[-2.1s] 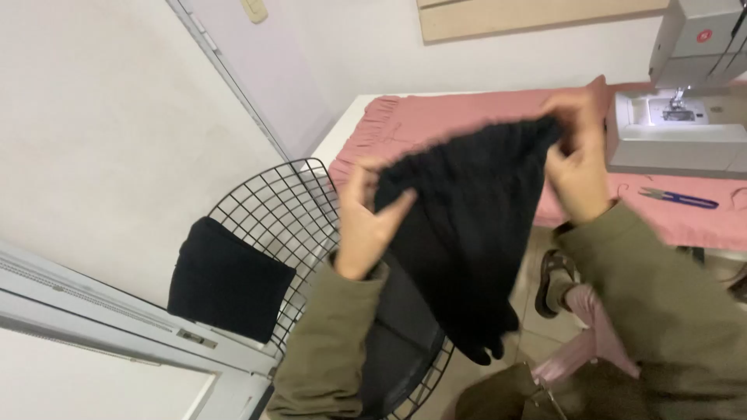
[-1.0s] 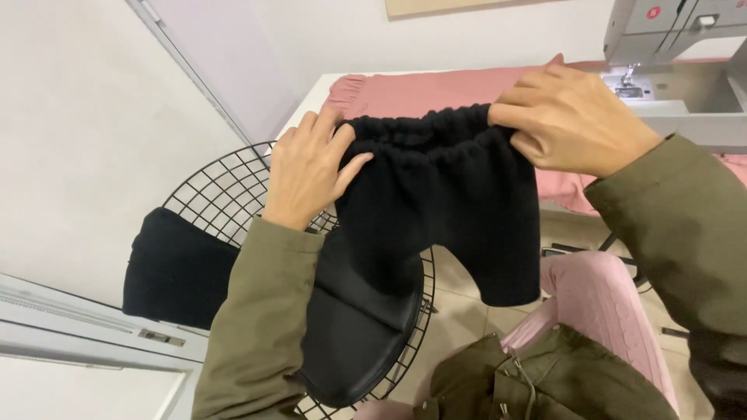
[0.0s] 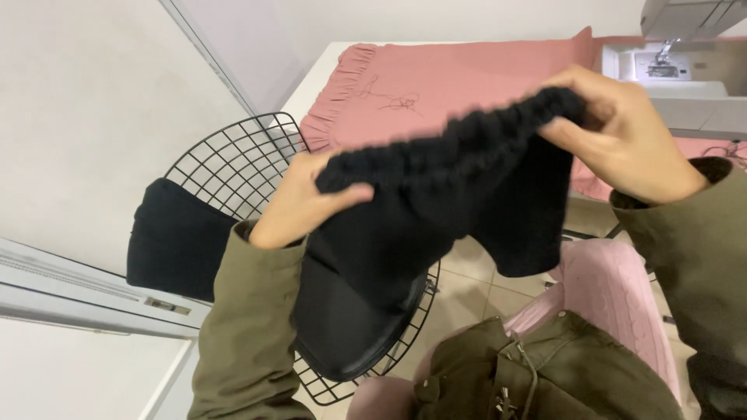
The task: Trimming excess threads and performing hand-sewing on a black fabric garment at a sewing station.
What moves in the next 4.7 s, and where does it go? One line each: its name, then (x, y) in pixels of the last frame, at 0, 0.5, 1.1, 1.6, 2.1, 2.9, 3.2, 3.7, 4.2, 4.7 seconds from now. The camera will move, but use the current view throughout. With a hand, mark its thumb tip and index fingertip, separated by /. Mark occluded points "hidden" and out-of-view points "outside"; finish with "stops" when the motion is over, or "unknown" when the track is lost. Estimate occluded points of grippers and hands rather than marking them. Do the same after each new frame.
black fleece pants with elastic waist: (438, 210) (462, 246) (466, 174) (470, 167) (445, 201) (385, 178) (353, 211) (268, 162) (261, 154) (261, 154)
left hand: (368, 187)/(366, 156) (426, 192)/(436, 135) (404, 209)/(417, 209) (392, 198)/(406, 178) (416, 185)/(378, 139) (319, 90)/(293, 55) (222, 129)/(221, 135) (235, 154)/(208, 124) (301, 202)/(293, 172) (403, 213)/(387, 188)
right hand: (550, 126)/(541, 100) (454, 175)/(434, 143) (487, 92)/(487, 63) (515, 99)/(509, 70) (448, 155)/(448, 147) (464, 292)/(459, 280) (447, 273)/(441, 259) (345, 215)/(344, 200) (419, 246)/(413, 245) (456, 232)/(446, 234)

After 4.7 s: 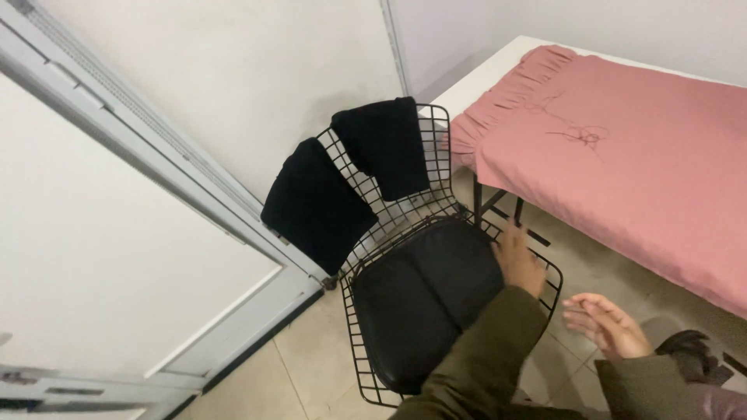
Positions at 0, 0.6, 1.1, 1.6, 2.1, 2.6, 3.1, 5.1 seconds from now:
left hand: (530, 257)/(523, 224) outside outside outside outside unknown
right hand: (589, 304)/(575, 301) outside unknown

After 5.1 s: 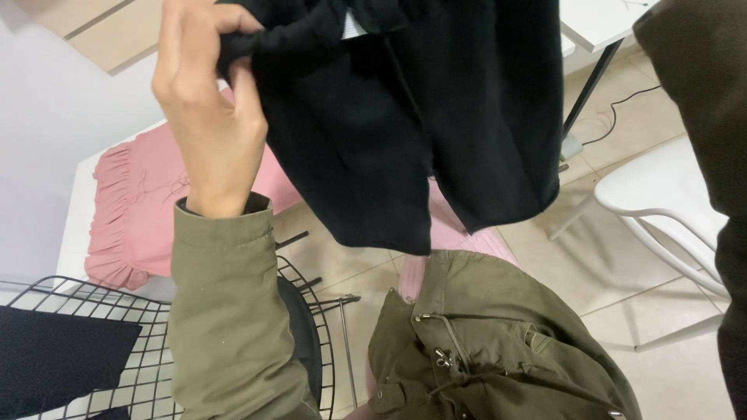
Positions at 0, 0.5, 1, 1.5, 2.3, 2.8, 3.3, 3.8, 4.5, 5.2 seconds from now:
black fleece pants with elastic waist: (403, 111) (445, 302) (460, 322) (454, 307) (446, 281) (436, 280) (434, 294) (409, 297) (411, 298) (434, 295)
left hand: (233, 71)/(245, 46) (371, 397)/(393, 393) (433, 286)/(439, 273) (423, 279)/(435, 258) (398, 319)/(409, 286) (431, 291)/(439, 264) (381, 264)/(377, 255) (364, 247)/(373, 237) (378, 254)/(383, 254) (428, 259)/(422, 247)
right hand: (690, 195)/(690, 172) (536, 396)/(496, 389) (462, 241)/(449, 233) (466, 250)/(466, 239) (526, 257)/(525, 250) (486, 292)/(466, 257) (491, 299)/(495, 288) (402, 268)/(408, 265) (419, 270)/(421, 267) (455, 267)/(455, 265)

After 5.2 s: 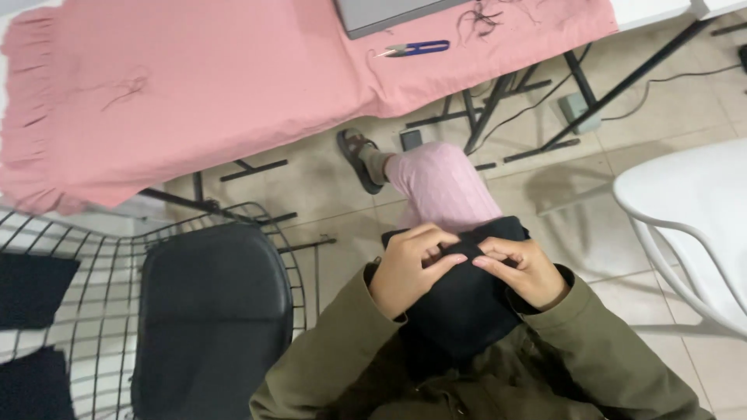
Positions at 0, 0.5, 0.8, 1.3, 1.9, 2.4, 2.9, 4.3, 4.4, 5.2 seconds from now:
black fleece pants with elastic waist: (458, 297) (483, 284) (493, 281) (488, 257) (469, 258) (469, 258) (491, 282) (482, 268) (482, 268) (494, 280)
blue thread snips: (413, 49) (413, 49) (413, 49) (404, 44) (442, 42) (515, 59) (537, 247) (518, 263) (517, 271) (519, 316)
left hand: (462, 261)/(455, 244) (469, 268)/(480, 251) (483, 272)/(491, 255) (477, 247)/(480, 238) (423, 150)/(422, 131) (425, 103)/(401, 61) (492, 243)/(497, 230) outside outside (482, 286)/(499, 278)
right hand: (479, 261)/(478, 259) (497, 261)/(501, 270) (517, 228)/(514, 227) (417, 52)/(419, 44) (453, 45)/(450, 38) (528, 58)/(522, 49) (525, 260)/(530, 245) (509, 268)/(508, 253) (512, 275)/(509, 254) (526, 302)/(520, 292)

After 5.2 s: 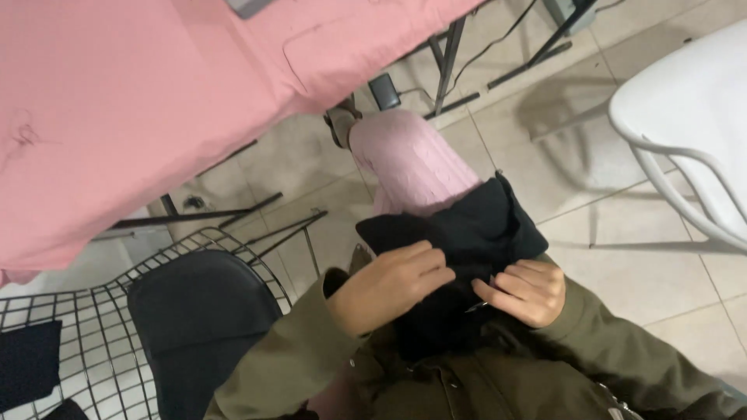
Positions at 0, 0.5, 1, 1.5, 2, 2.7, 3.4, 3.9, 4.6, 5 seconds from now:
black fleece pants with elastic waist: (455, 262) (444, 256) (451, 255) (448, 260) (448, 260) (471, 270) (448, 270) (457, 262) (456, 241) (466, 229)
blue thread snips: (480, 306) (524, 269) (494, 305) (543, 269) (545, 252) (560, 231) (523, 221) (533, 230) (589, 216) (684, 207)
left hand: (431, 288)/(448, 277) (446, 314)/(456, 303) (459, 311)/(464, 301) (410, 31)/(400, 22) outside (475, 268)/(466, 208) (434, 268)/(435, 232) (464, 272)/(454, 232) (372, 240)/(386, 230) (379, 237)/(391, 222)
right hand: (487, 287)/(478, 280) (524, 293)/(519, 264) (487, 315)/(503, 305) (534, 283)/(543, 262) (535, 260)/(538, 240) (543, 232)/(530, 208) (509, 230)/(503, 220) (511, 239)/(510, 232) (559, 234)/(557, 222) (643, 224)/(639, 217)

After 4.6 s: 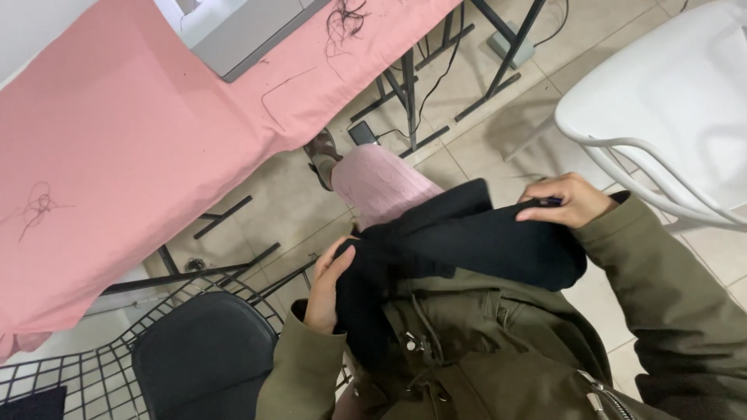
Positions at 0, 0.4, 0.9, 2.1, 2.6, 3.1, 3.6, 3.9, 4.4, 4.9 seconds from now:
black fleece pants with elastic waist: (432, 245) (440, 233) (473, 213) (443, 248) (401, 258) (399, 245) (419, 243) (418, 240) (416, 235) (426, 240)
blue thread snips: (545, 202) (625, 180) (707, 175) (712, 163) (682, 175) (645, 191) (598, 211) (604, 200) (598, 255) (586, 247)
left hand: (351, 250)/(362, 240) (358, 248)/(368, 235) (499, 227)/(497, 214) (389, 314)/(383, 281) (292, 275)/(276, 264) (270, 263)/(260, 244) (530, 261)/(515, 245) (503, 253)/(498, 246) (492, 238)/(482, 225) (485, 258)/(495, 252)
right hand: (523, 223)/(520, 213) (595, 201)/(591, 197) (654, 187)/(651, 192) (677, 169)/(670, 175) unknown

